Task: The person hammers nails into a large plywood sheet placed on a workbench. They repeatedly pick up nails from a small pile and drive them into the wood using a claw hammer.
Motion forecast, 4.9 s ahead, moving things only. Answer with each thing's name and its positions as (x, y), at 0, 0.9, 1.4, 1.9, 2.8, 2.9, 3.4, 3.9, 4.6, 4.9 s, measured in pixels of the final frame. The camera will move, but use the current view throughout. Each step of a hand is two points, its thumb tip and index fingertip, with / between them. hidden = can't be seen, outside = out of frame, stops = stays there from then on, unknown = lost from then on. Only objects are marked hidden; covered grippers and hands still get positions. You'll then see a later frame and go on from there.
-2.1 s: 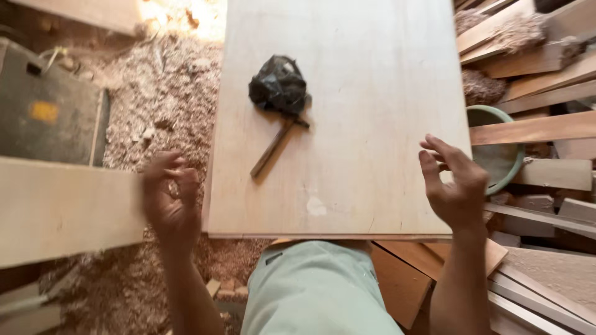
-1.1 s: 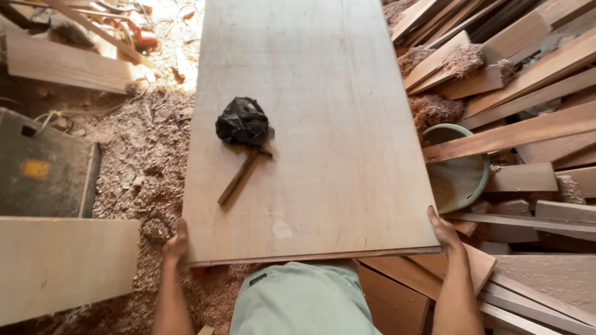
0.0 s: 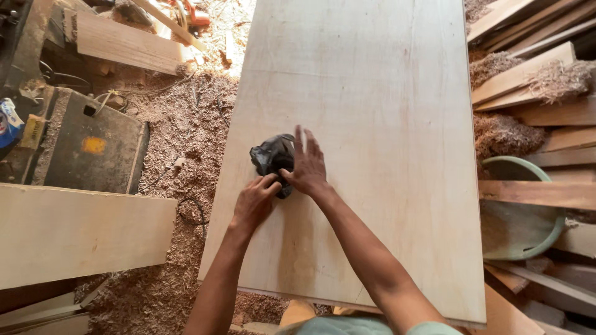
black plastic bag of nails: (275, 160) (370, 185) (383, 184) (372, 194) (369, 197) (368, 193) stops
wooden-handled hammer: (283, 198) (283, 198) (283, 198) (283, 198) (283, 198) (283, 198) (283, 198) (279, 205) (371, 299) (390, 334)
single small nail: hidden hidden hidden hidden hidden hidden hidden hidden (357, 304) outside
left hand: (272, 193)/(276, 186) (340, 182)/(350, 179) (360, 184)/(352, 176) (352, 207)/(352, 198) (363, 217)/(362, 200) (363, 214)/(362, 196) (314, 225)/(310, 214) (275, 231)/(264, 226) outside/(337, 315) outside
right hand: (281, 165)/(300, 127) (399, 173)/(391, 167) (406, 180)/(402, 174) (368, 211)/(372, 198) (379, 202)/(379, 200) (379, 201)/(379, 199) (357, 229)/(356, 230) (340, 244)/(341, 238) (357, 304)/(355, 301) outside

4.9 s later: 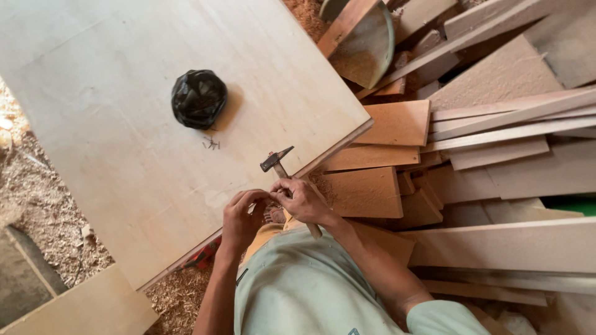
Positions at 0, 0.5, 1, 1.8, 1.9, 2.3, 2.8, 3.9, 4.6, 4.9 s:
large plywood sheet: (158, 102) (158, 102) (158, 102) (158, 102) (158, 102) (158, 102) (158, 102) (161, 78) stops
wooden-handled hammer: (287, 181) (349, 169) (400, 200) (404, 151) (417, 139) (397, 119) (385, 116) (308, 136) stops
single small nail: (273, 193) (326, 159) hidden hidden hidden (369, 109) (366, 106) hidden hidden hidden
left hand: (264, 199)/(265, 191) (322, 160)/(327, 158) (365, 106)/(366, 102) (368, 105)/(369, 103) (368, 105)/(368, 103) (367, 112)/(368, 97) (366, 114)/(366, 99) (140, 243)/(121, 261) (143, 243)/(119, 257) (144, 241)/(116, 256)
right hand: (274, 194)/(274, 194) (345, 173)/(342, 164) (394, 195)/(394, 190) (398, 160)/(401, 149) (408, 151)/(416, 139) (385, 137)/(397, 119) (377, 139)/(387, 122) (377, 110)/(373, 103) stops

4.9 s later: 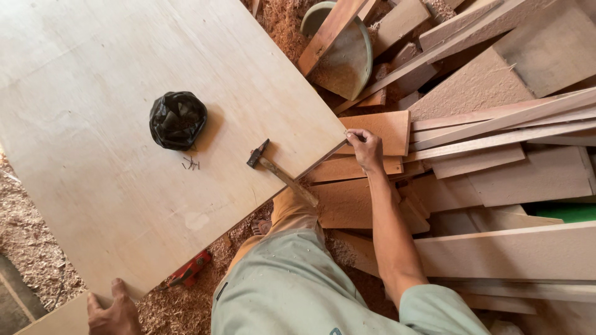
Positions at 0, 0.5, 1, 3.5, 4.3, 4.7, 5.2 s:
large plywood sheet: (140, 110) (138, 113) (142, 124) (138, 128) (143, 152) (141, 147) (141, 146)
left hand: (117, 282)/(89, 300) (126, 295)/(99, 293) (117, 311)/(103, 302) (101, 320)/(64, 315) (94, 334)/outside stops
right hand: (348, 133)/(347, 132) (346, 139)/(347, 129) (342, 141)/(345, 130) (338, 133)/(336, 130) (315, 135)/(311, 133) stops

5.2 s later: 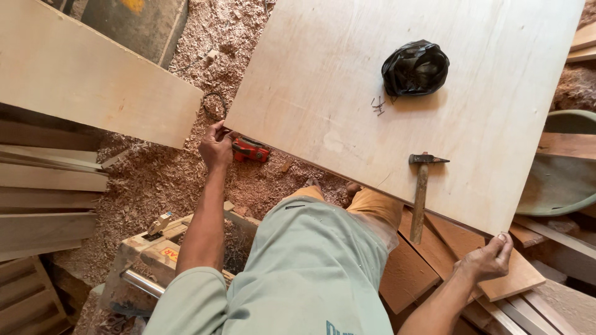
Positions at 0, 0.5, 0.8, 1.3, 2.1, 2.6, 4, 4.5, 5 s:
large plywood sheet: (410, 88) (414, 86) (416, 83) (394, 101) (401, 106) (409, 110) (419, 94) (411, 85) (524, 41)
left hand: (231, 132)/(222, 121) (235, 131)/(223, 122) (238, 130)/(226, 121) (241, 136)/(230, 120) (246, 128)/(239, 121) (248, 127)/(242, 119) (242, 119)/(229, 103) (238, 124)/(225, 113) (264, 135)/(254, 109)
right hand: (502, 236)/(499, 229) (501, 235)/(499, 229) (501, 234)/(499, 228) (502, 242)/(506, 238) (509, 245)/(508, 244) (512, 248)/(511, 247) (502, 250)/(513, 245) (497, 249)/(501, 247) (482, 248)/(481, 255)

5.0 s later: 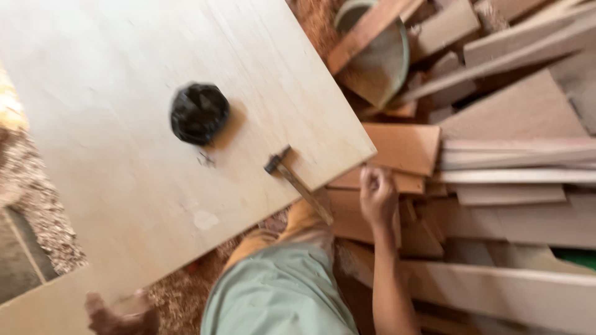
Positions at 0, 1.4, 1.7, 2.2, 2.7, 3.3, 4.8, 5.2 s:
wooden-handled hammer: (296, 182) (369, 228) (370, 162) (368, 159) (369, 154) (363, 151) (363, 147) (380, 165)
left hand: (145, 282)/(108, 280) (348, 130)/(348, 130) (350, 129)/(339, 133) (352, 127)/(347, 134) (350, 128)/(341, 133) (351, 127)/(346, 131) (351, 119)/(350, 122) (357, 137)/(353, 117)
right hand: (358, 173)/(364, 176) (359, 232)/(358, 235) (363, 177)/(380, 163) (360, 168)/(375, 151) (362, 168)/(378, 156) (357, 166)/(372, 151) (365, 157)/(377, 141) (367, 175)/(388, 166)

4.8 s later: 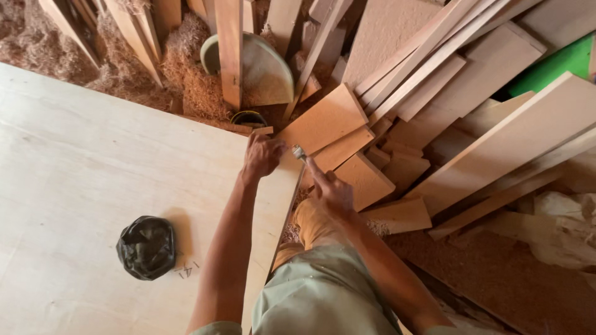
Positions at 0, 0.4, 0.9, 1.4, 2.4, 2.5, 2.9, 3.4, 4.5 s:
wooden-handled hammer: (306, 163) (331, 165) (348, 218) (289, 204) (219, 260) (214, 260) outside outside outside
left hand: (282, 146)/(283, 148) (297, 156)/(282, 143) (233, 208)/(227, 204) (176, 287)/(174, 286) (178, 325)/(176, 322) outside outside outside outside
right hand: (315, 168)/(312, 149) (328, 181)/(337, 159) (344, 230)/(350, 215) (287, 223)/(285, 212) (225, 276)/(223, 263) (221, 276)/(217, 263) outside outside outside

